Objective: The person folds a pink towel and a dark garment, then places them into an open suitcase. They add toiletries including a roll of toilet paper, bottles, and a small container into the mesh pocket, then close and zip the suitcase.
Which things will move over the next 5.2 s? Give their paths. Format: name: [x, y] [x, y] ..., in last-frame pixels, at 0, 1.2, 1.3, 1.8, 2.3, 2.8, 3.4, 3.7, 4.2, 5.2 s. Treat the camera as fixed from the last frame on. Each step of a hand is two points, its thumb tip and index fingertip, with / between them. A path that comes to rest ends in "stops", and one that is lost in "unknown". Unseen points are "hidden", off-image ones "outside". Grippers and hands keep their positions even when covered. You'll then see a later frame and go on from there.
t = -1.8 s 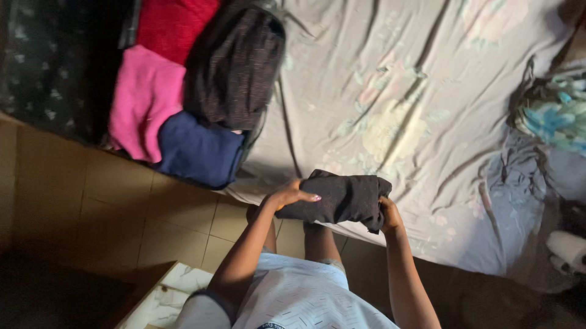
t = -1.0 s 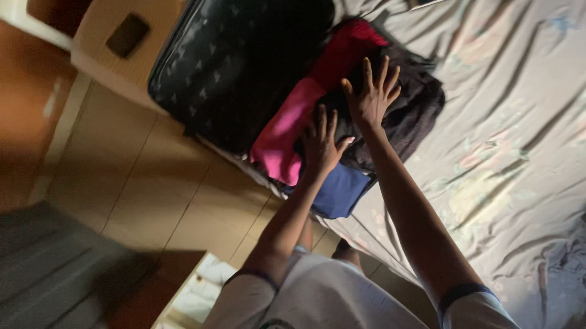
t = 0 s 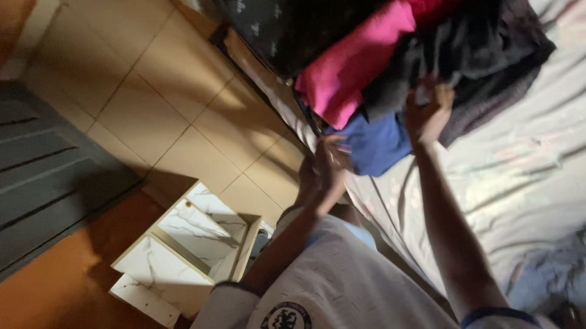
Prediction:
left hand: [357, 153]/[343, 129] [445, 144]/[427, 135] [445, 134]/[426, 128] [432, 119]/[425, 115] [435, 124]/[411, 116] [437, 126]/[413, 117] [409, 126]/[403, 125] [382, 135]/[377, 139] [398, 156]/[392, 159] [455, 141]/[441, 148]
right hand: [404, 96]/[426, 77] [579, 96]/outside [534, 81]/[553, 90] [575, 101]/[583, 99] [573, 61]/[564, 68] outside [563, 91]/[554, 83] [545, 88]/[537, 84] outside [550, 116]/[544, 113]

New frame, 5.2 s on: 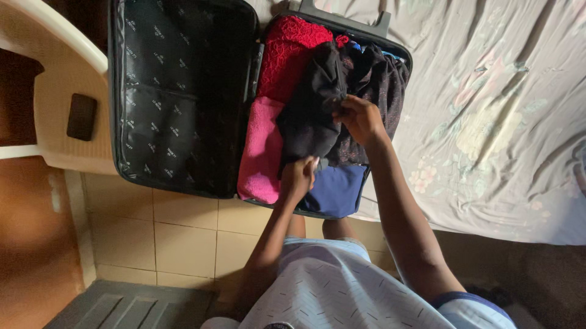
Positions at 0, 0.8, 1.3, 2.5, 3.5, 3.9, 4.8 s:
black suitcase: [255, 102] [255, 102] [255, 102] [255, 102] [255, 102] [255, 102] [346, 137]
left hand: [315, 160]/[316, 167] [313, 157]/[315, 156] [326, 141]/[315, 137] [325, 154]/[320, 150] [296, 216]/[292, 217] [241, 196]/[241, 188] [336, 145]/[331, 150]
right hand: [346, 98]/[341, 99] [337, 109]/[337, 109] [331, 119]/[326, 118] [345, 119]/[340, 104] [313, 200]/[319, 196] [359, 201]/[363, 196] [462, 193]/[465, 201]

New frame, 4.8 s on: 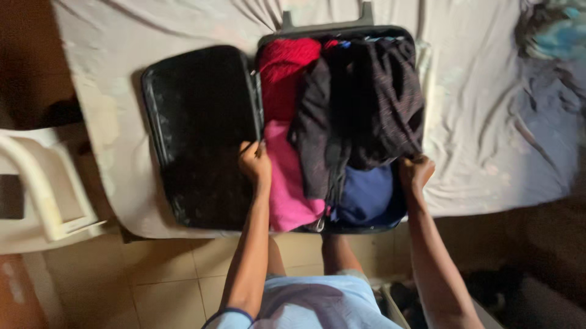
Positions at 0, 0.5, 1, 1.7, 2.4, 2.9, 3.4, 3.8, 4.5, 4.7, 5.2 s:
black suitcase: [284, 135] [331, 126] stops
left hand: [262, 144]/[259, 150] [346, 187]/[343, 180] [378, 209]/[378, 202] [367, 214]/[370, 209] [369, 212]/[375, 209] [378, 177]/[378, 171] [392, 162]/[392, 161] [415, 135]/[422, 121] [415, 96]/[405, 65] [416, 96]/[406, 66] [393, 159]/[377, 136]
right hand: [402, 155]/[408, 162] [443, 195]/[442, 189] [390, 200]/[390, 196] [390, 199]/[385, 196] [387, 202]/[391, 207] [407, 171]/[406, 167] [411, 182]/[408, 179] [457, 159]/[460, 150] [445, 90]/[461, 68] [421, 84]/[434, 61] [458, 124]/[469, 106]

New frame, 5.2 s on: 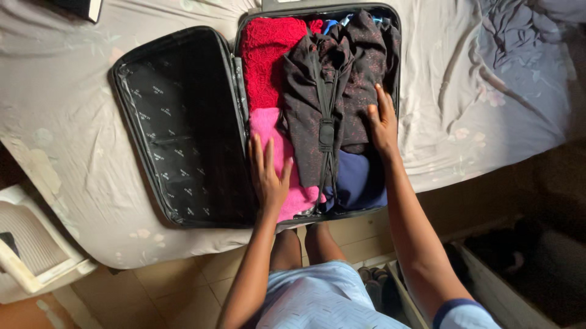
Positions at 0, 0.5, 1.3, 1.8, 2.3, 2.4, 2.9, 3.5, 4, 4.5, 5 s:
black suitcase: [261, 119] [261, 119] [261, 119] [297, 113] [300, 119] [298, 120] [269, 116] [286, 132] stops
left hand: [293, 150]/[270, 128] [284, 163]/[270, 143] [223, 181]/[223, 171] [147, 145]/[141, 147] [142, 154]/[142, 161] [143, 153]/[142, 159] [154, 162]/[137, 157] [449, 240]/[448, 234] [528, 182]/[524, 173] outside/[575, 93] [550, 120]/[543, 114]
right hand: [368, 98]/[378, 76] [343, 57]/[362, 32] [361, 107]/[364, 100] [141, 147]/[143, 142] [216, 143]/[225, 141] [234, 137]/[246, 134] [264, 186]/[270, 188] [554, 196]/[552, 189] outside outside outside

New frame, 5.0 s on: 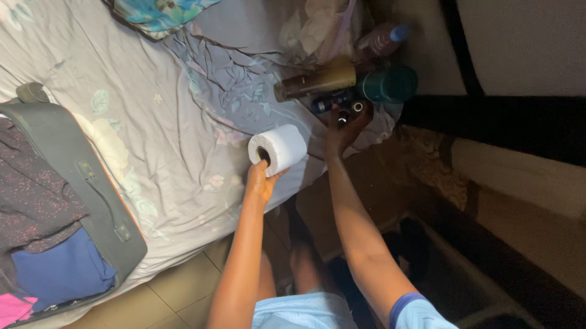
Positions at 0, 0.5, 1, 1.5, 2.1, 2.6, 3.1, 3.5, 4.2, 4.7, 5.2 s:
white toilet paper roll: [277, 150] [304, 106] [308, 108] [196, 283] outside outside outside outside hidden hidden hidden
gold lotion tube: [316, 81] [316, 81] [311, 74] [186, 227] outside outside outside stops
blue deodorant and small bottles: [342, 107] [348, 116] [321, 146] [215, 252] outside outside outside outside stops
teal cylindrical container: [387, 84] [387, 84] [387, 84] [387, 84] [387, 84] [387, 84] [387, 84] [387, 84] [387, 84] [369, 121] [363, 156]
lilac comb: [346, 23] [346, 23] [346, 23] [346, 23] [346, 23] [346, 23] [346, 23] [346, 23] [346, 23] [346, 23] [319, 75]
left hand: [267, 161]/[271, 151] [285, 113]/[287, 104] [285, 114]/[286, 114] [193, 278]/[202, 266] outside outside outside outside outside [292, 128]/[292, 118] [302, 96]/[302, 82]
right hand: [336, 108]/[364, 102] [352, 111]/[357, 105] [323, 121]/[316, 121] [207, 233]/[204, 240] outside outside outside outside outside/[230, 315] [342, 138]/[382, 131] [352, 165]/[366, 148]

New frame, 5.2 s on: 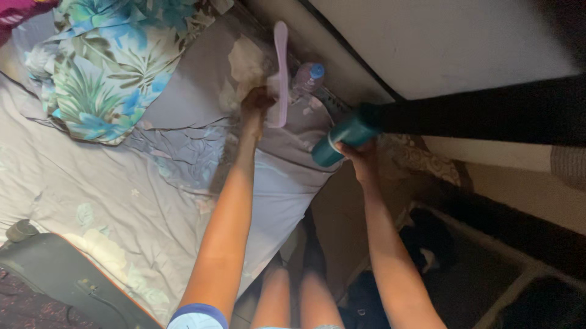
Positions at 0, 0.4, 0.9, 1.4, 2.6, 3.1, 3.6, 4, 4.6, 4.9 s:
teal cylindrical container: [348, 135] [300, 135] outside outside outside outside outside outside outside outside
lilac comb: [281, 73] [273, 92] outside outside outside outside stops
pink bottle with blue cap: [308, 78] [256, 212] outside outside outside outside stops
left hand: [272, 98]/[267, 85] [285, 128]/[282, 106] outside/[225, 310] outside outside outside outside outside outside outside
right hand: [338, 146]/[347, 126] [299, 153]/[304, 100] outside outside outside outside outside outside outside outside

